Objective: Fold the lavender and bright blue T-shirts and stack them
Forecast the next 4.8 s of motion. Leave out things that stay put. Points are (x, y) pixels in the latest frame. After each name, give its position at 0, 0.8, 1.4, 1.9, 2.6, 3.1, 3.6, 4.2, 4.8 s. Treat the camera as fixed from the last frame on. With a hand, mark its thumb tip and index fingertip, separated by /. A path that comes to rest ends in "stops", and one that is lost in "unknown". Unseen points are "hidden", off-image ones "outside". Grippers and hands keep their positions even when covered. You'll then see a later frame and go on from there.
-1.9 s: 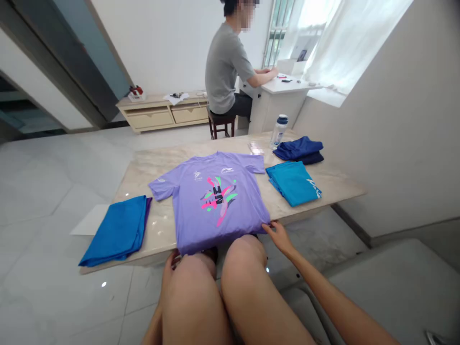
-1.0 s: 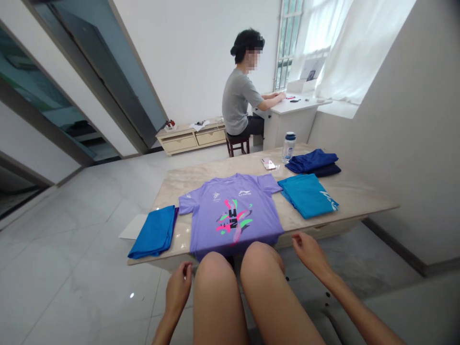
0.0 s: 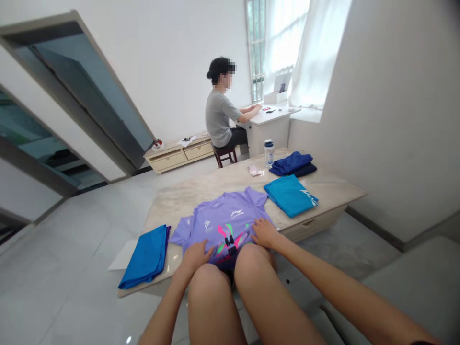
left hand: (211, 248)/(208, 242) (234, 249)/(237, 253) (249, 256)/(249, 258) (248, 259)/(242, 260) (244, 256)/(239, 254) (212, 234)/(212, 239) (173, 239)/(170, 241) (180, 230)/(179, 236) (203, 219)/(203, 217)
right hand: (250, 233)/(251, 225) (250, 196)/(255, 193) (258, 194)/(261, 193) (260, 189)/(263, 190) (239, 199)/(242, 205) (238, 208)/(235, 207) (240, 209)/(239, 212) (247, 206)/(249, 213) (246, 204)/(245, 205)

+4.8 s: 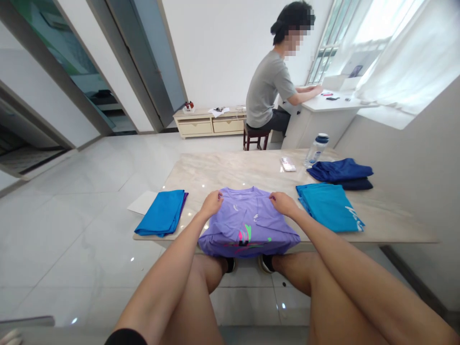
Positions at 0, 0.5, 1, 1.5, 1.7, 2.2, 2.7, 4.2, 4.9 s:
lavender printed T-shirt: (246, 227) (248, 227) (248, 230) (243, 201) (241, 198) (242, 218) (242, 217) (248, 225) (244, 218)
left hand: (223, 199)/(224, 196) (224, 202)/(217, 194) (225, 206)/(223, 205) (218, 157)/(216, 156) (217, 154)/(215, 153) (196, 231)/(199, 234) (226, 220)/(229, 221) (256, 213)/(254, 210) (214, 201)/(212, 202)
right hand: (272, 200)/(270, 200) (275, 201)/(276, 194) (273, 205)/(274, 203) (268, 154)/(270, 153) (270, 153)/(271, 151) (295, 230)/(289, 234) (275, 205)/(276, 205) (287, 217)/(293, 219) unknown

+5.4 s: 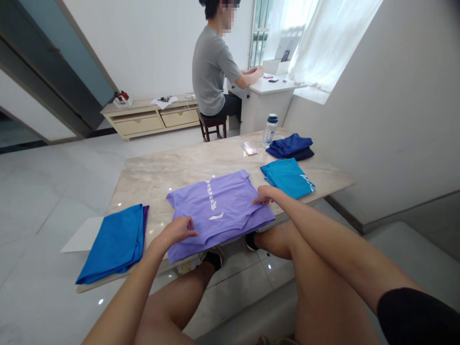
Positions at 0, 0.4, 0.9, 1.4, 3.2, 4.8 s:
lavender printed T-shirt: (217, 210) (217, 211) (217, 211) (215, 210) (232, 212) (217, 219)
left hand: (195, 231)/(192, 227) (196, 243)/(193, 240) (191, 233)/(190, 232) (188, 237)/(187, 237) (280, 211)/(279, 205) unknown
right hand: (250, 202)/(259, 201) (251, 202)/(259, 202) (255, 218)/(249, 209) (254, 216)/(250, 212) (266, 183)/(271, 191) (212, 189)/(210, 190)

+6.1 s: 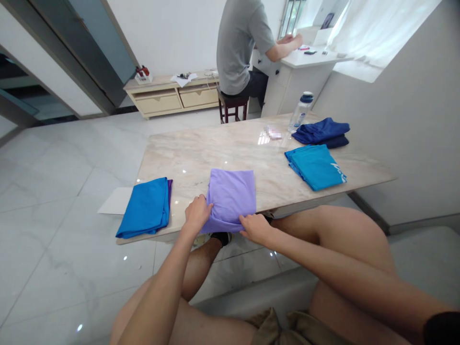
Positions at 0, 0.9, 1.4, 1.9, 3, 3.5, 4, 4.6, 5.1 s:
lavender printed T-shirt: (231, 199) (230, 204) (235, 210) (234, 175) (231, 197) (222, 204) (118, 246) (133, 208) (135, 208)
left hand: (211, 204)/(205, 201) (209, 213)/(204, 212) (222, 206)/(215, 208) (210, 173)/(191, 159) (214, 193)/(206, 198) (207, 194)/(202, 193) (106, 231)/(100, 230) (125, 218)/(117, 221) (155, 204)/(150, 193)
right hand: (241, 230)/(241, 222) (242, 225)/(246, 217) (247, 207)/(252, 214) (252, 161)/(254, 164) (251, 164)/(250, 164) (247, 159)/(244, 162) (243, 167)/(242, 172) (243, 168)/(243, 173) (233, 174)/(236, 178)

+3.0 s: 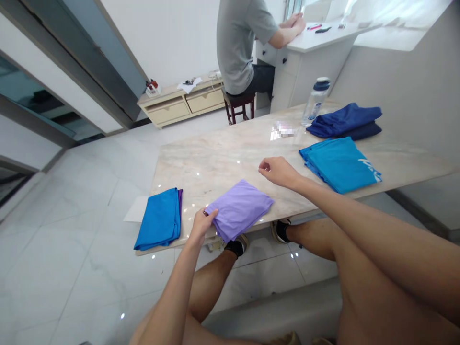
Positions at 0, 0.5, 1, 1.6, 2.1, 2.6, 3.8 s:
lavender printed T-shirt: (239, 208) (228, 218) (124, 272) (144, 224) (148, 223) stops
left hand: (222, 203)/(215, 207) (214, 205)/(210, 203) (115, 255)/(111, 252) (138, 233)/(132, 236) (166, 215)/(162, 205) (195, 217)/(198, 206) (236, 260)/(243, 251)
right hand: (259, 169)/(258, 168) (254, 164)/(251, 168) (250, 175)/(249, 179) (250, 175)/(251, 179) (239, 183)/(243, 186) (225, 179)/(229, 184) (282, 256)/(275, 258)

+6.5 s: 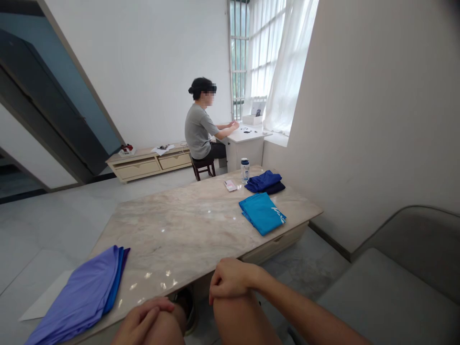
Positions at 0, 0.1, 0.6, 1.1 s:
right hand: (211, 293)/(210, 301) (210, 290)/(209, 300) (208, 283)/(202, 299) (210, 292)/(208, 300)

